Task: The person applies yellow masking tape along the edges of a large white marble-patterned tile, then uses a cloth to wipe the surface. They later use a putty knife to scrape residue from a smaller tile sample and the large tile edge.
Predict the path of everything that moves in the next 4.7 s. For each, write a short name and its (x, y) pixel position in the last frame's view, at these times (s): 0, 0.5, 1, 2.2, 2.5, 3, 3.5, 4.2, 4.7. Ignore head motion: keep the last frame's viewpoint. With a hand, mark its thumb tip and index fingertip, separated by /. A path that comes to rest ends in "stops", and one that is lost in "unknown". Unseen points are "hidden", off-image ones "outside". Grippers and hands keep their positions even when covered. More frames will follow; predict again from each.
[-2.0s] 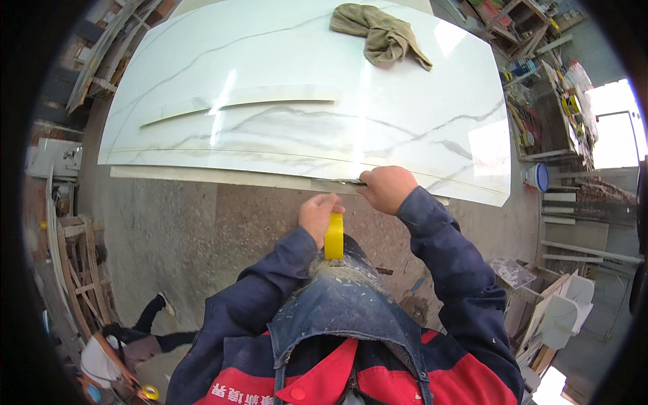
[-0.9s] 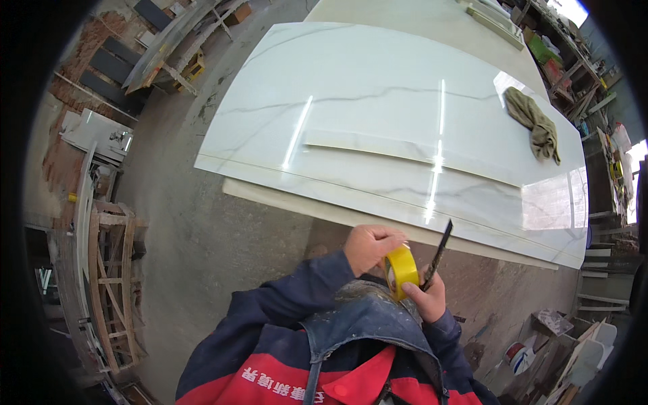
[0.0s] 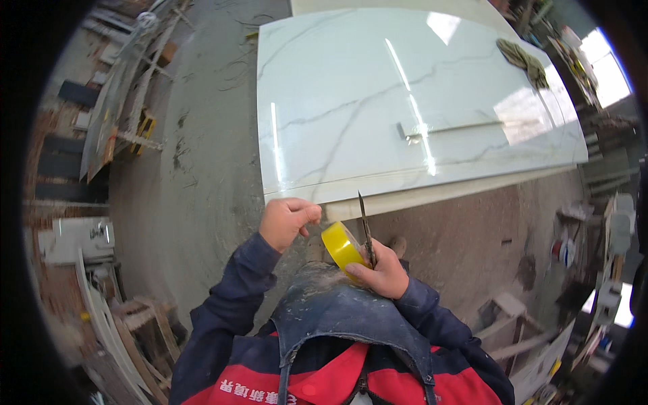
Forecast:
yellow tape roll: (344, 249) (297, 248) (302, 242) (304, 228) (302, 221) stops
utility knife: (367, 231) (325, 250) (327, 246) (320, 232) (341, 250) (285, 218) (293, 255) (304, 215) (343, 277)
left hand: (316, 209)/(317, 213) (288, 176)/(286, 164) (334, 191)/(333, 157) (259, 196)/(244, 176) (273, 195)/(277, 196) (282, 202)/(280, 209) (279, 200)/(277, 207) (277, 208)/(282, 217) (337, 267)/(342, 276)
right hand: (349, 268)/(356, 255) (302, 266)/(314, 262) (306, 259)/(314, 253) (306, 243)/(313, 234) (325, 249)/(334, 254) (281, 233)/(293, 242) (289, 271)/(300, 278) (292, 222)/(295, 212) (360, 273)/(341, 264)

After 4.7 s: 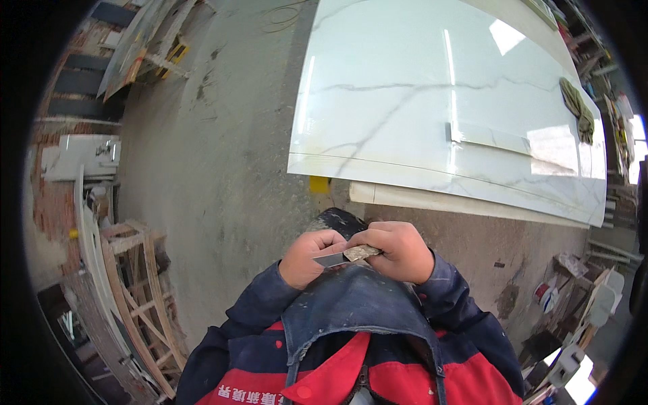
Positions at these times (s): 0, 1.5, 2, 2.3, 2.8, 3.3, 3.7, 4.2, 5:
yellow tape roll: (320, 184) (318, 218) (384, 243) (451, 258) (477, 257) (478, 239) (474, 235) stops
utility knife: (349, 255) (336, 175) (429, 235) (465, 263) (490, 261) (486, 245) (477, 243) (475, 251) (481, 241)
left hand: (345, 243)/(347, 253) (326, 192)/(334, 194) (379, 221)/(385, 218) (435, 232)/(432, 226) (474, 177)/(470, 175) (472, 167)/(477, 146) (494, 187)/(507, 174) (502, 156)/(509, 142) (458, 218)/(450, 209)
right hand: (367, 255)/(351, 241) (349, 182)/(361, 178) (398, 260)/(405, 250) (437, 274)/(445, 266) (466, 270)/(470, 265) (466, 250)/(469, 248) (459, 249)/(462, 244) (459, 253)/(461, 248) (460, 252)/(464, 249)

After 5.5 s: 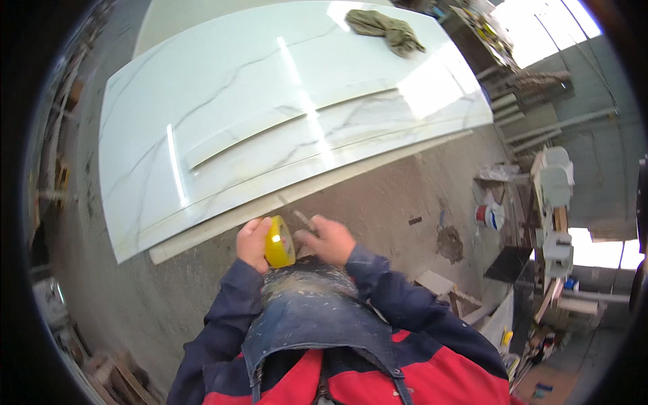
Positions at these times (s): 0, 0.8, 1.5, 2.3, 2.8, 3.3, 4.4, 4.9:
yellow tape roll: (279, 243) (282, 243) (271, 261) (160, 245) (114, 186) (160, 128) (152, 103) (152, 103)
utility knife: (302, 218) (303, 182) (339, 165) (339, 124) stops
narrow marble-patterned tile strip: (291, 114) (291, 114) (291, 114) (291, 114) (291, 114) (291, 114) (305, 125) (253, 115)
left hand: (268, 218)/(274, 219) (271, 215)/(275, 218) (262, 244)/(261, 239) (193, 240)/(176, 214) (132, 190)/(125, 169) (137, 115)/(144, 115) (189, 166)/(189, 168) (135, 208)/(137, 207)
right hand: (299, 235)/(314, 231) (308, 183)/(314, 179) (356, 173)/(354, 163) (206, 212)/(218, 215) (185, 178)/(192, 194) (246, 200)/(247, 209) (394, 95)/(399, 95) (391, 46)/(387, 46)

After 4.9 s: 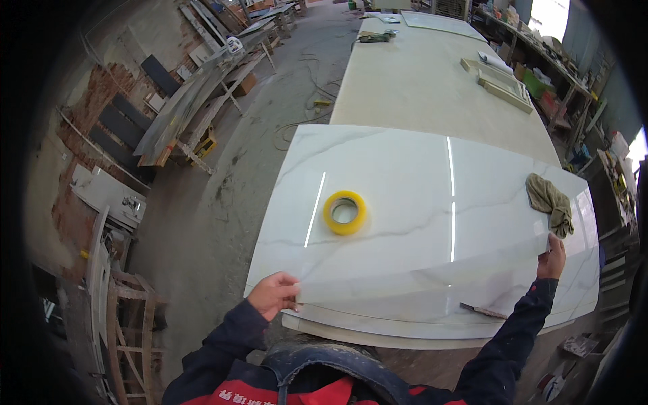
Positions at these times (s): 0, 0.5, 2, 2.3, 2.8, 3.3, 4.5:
narrow marble-patterned tile strip: (435, 277) (254, 249) (183, 96) (219, 72) (260, 58) (250, 91) (276, 180)
left hand: (297, 289)/(297, 285) (212, 302)/(224, 307) (177, 94)/(188, 97) (215, 58)/(222, 62) (260, 37)/(264, 41) (254, 48)/(254, 56) (297, 131)/(309, 131)
right hand: (551, 236)/(549, 233) (354, 134)/(358, 136) (293, 118)/(317, 110) (299, 168)/(323, 161) (266, 295)/(276, 317) (234, 169)/(259, 163) (251, 257)/(263, 256)

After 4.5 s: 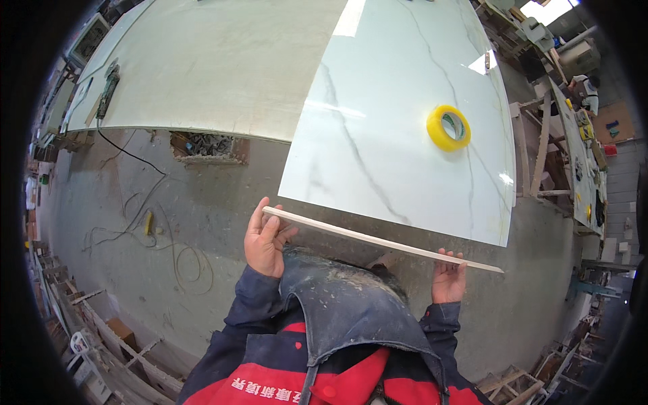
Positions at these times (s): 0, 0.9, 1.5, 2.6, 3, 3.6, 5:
narrow marble-patterned tile strip: (383, 243) (384, 218) (384, 217) (384, 214) (387, 214) (388, 218) (387, 220)
left hand: (273, 217)/(266, 199) (291, 201)/(279, 189) (292, 197)/(278, 186) (293, 196)/(279, 186) (293, 196)/(279, 187) (290, 196)/(275, 187) (287, 192)/(271, 189)
right hand: (464, 264)/(460, 252) (462, 233)/(452, 225) stops

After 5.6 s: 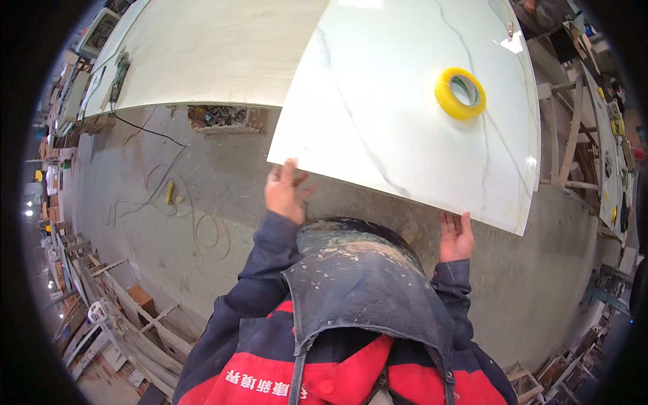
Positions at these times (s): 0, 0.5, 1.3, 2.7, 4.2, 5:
narrow marble-patterned tile strip: (392, 195) (394, 199) (390, 196) (407, 201) (405, 200) (415, 203)
left hand: (294, 161)/(294, 163) (374, 186)/(365, 189) (263, 163)/(261, 166) (391, 196)/(385, 195) (354, 174)/(357, 179) (379, 189)/(377, 187)
right hand: (468, 214)/(460, 206) (468, 216)/(459, 207) (468, 214)/(459, 206) (461, 214)/(455, 207) (460, 212)/(455, 205) (401, 195)/(398, 192)

